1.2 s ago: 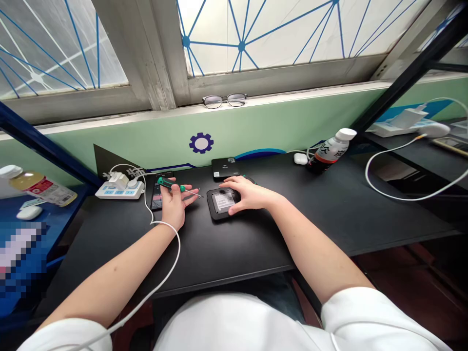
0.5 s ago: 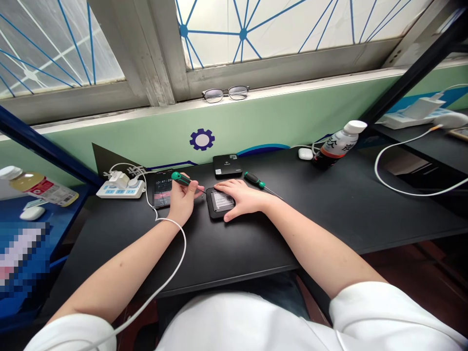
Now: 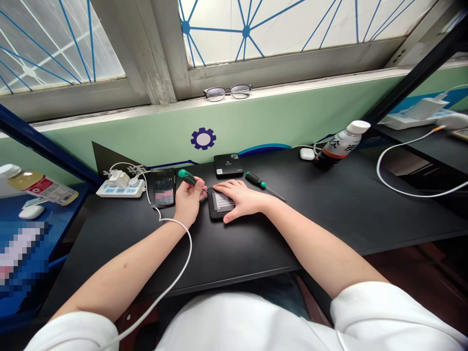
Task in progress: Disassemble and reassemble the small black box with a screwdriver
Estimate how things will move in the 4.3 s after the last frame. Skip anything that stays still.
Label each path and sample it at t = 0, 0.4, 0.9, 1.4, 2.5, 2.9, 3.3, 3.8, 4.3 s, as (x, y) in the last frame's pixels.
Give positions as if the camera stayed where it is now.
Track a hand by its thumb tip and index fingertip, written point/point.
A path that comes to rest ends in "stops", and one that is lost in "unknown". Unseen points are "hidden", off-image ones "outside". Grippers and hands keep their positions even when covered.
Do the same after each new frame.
small green and black screwdriver: (193, 181) (189, 183) (179, 184) (191, 185) (194, 189) (189, 178) (181, 183) stops
left hand: (203, 180)/(199, 182) (201, 179)/(196, 184) (187, 175)/(189, 185) (201, 182)/(198, 186) (203, 184)/(199, 187) (201, 175)/(197, 181) (189, 174)/(192, 185) stops
right hand: (222, 223)/(210, 188) (222, 222)/(211, 188) (224, 225)/(210, 188) (224, 223)/(209, 190) (224, 223)/(209, 190) (223, 223)/(208, 190) (225, 221)/(209, 188) (229, 216)/(211, 186) (226, 216)/(211, 185)

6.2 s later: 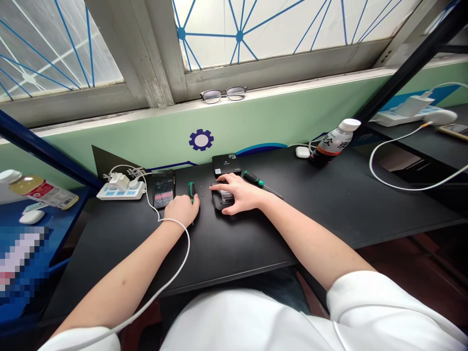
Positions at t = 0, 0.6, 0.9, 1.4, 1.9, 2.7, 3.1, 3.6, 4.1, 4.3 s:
black box cover with metal plate: (224, 197) (226, 195) (223, 202) (224, 203) (250, 215) (232, 230) stops
small black box shell: (222, 200) (218, 196) (212, 201) (212, 201) (219, 206) (221, 197) (219, 197) (220, 199) (212, 191) (214, 194)
green circuit board: hidden hidden hidden hidden (220, 200) (220, 200) (221, 199) (221, 198) (230, 197) (237, 195)
left hand: (200, 196)/(188, 207) (211, 204)/(203, 185) (220, 219)/(207, 183) (219, 219)/(207, 184) (215, 220)/(210, 201) (213, 209)/(211, 192) (211, 208)/(209, 193) (210, 206)/(207, 191) (211, 199)/(215, 201) (215, 201)/(213, 196)
right hand: (224, 213)/(210, 190) (223, 213)/(212, 186) (220, 224)/(209, 195) (223, 221)/(212, 195) (270, 225)/(242, 189) (251, 244)/(242, 220) (213, 198)/(210, 200) (212, 196)/(208, 195) (233, 181)/(239, 183) (238, 181)/(239, 173)

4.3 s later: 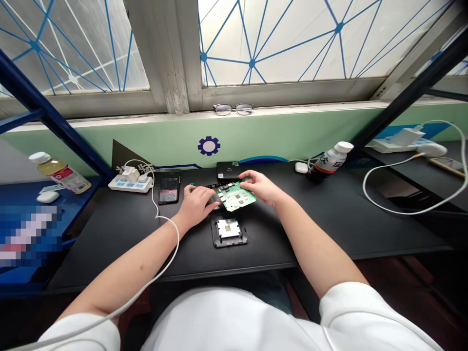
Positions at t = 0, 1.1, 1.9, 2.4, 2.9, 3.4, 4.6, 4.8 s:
long green and black screwdriver: (254, 185) (254, 185) (254, 185) (254, 185) (253, 178) (253, 179) (215, 198) (211, 198)
left hand: (216, 201)/(214, 197) (210, 203)/(205, 181) (208, 204)/(207, 188) (208, 204)/(207, 188) (209, 205)/(207, 186) (209, 205)/(206, 184) (223, 238)/(218, 221) (213, 211)/(213, 217)
right hand: (239, 185)/(241, 179) (248, 184)/(248, 180) (249, 185)/(251, 178) (247, 187)/(251, 178) (248, 181)/(253, 179) (247, 181)/(254, 181) (221, 200)/(223, 182) (222, 200)/(226, 182)

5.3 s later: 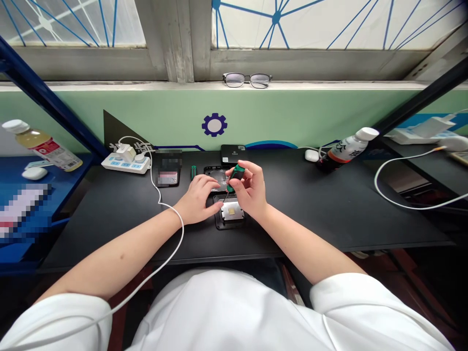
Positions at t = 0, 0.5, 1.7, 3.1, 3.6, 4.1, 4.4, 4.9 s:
left hand: (220, 202)/(220, 190) (223, 222)/(227, 200) (221, 210)/(226, 202) stops
right hand: (230, 182)/(236, 164) (229, 185)/(233, 167) (236, 181)/(221, 178) (228, 189)/(240, 176) (245, 173)/(230, 175) (232, 184)/(234, 170) (244, 174)/(230, 168) (230, 186)/(237, 169)

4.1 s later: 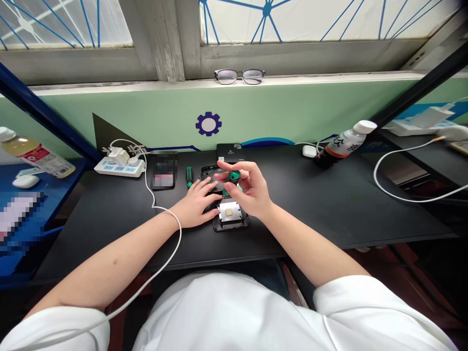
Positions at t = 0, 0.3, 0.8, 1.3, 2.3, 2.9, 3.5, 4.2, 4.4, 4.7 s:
long green and black screwdriver: (230, 183) (225, 185) (231, 181) (225, 184) (229, 182) (229, 181) (234, 186) (227, 198) stops
left hand: (218, 211)/(222, 200) (218, 211)/(220, 200) (218, 211)/(221, 200) (218, 211)/(220, 200) (216, 207)/(218, 203) (198, 184)/(201, 182) (217, 223)/(222, 205) (220, 220)/(220, 210) (219, 220)/(222, 206) (219, 220)/(224, 203)
right hand: (227, 186)/(229, 171) (239, 174)/(225, 169) (225, 187)/(232, 170) (239, 175)/(227, 169) (234, 177)/(232, 165) (235, 177)/(233, 166) (235, 180)/(233, 168) (227, 197)/(222, 186) stops

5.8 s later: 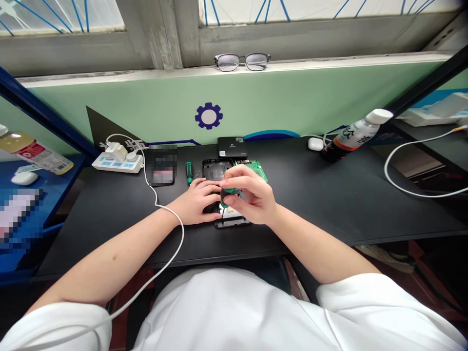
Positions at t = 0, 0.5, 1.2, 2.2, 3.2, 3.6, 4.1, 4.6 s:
left hand: (220, 215)/(222, 205) (220, 215)/(224, 202) (219, 215)/(222, 202) (221, 215)/(220, 211) (223, 215)/(222, 214) (224, 214)/(221, 214) (225, 215)/(220, 213) (220, 216)/(222, 200)
right hand: (225, 199)/(219, 188) (231, 194)/(215, 200) (233, 194)/(218, 189) (234, 190)/(217, 192) (235, 194)/(225, 192) (230, 197)/(226, 185) (225, 204)/(231, 188) (239, 184)/(221, 186)

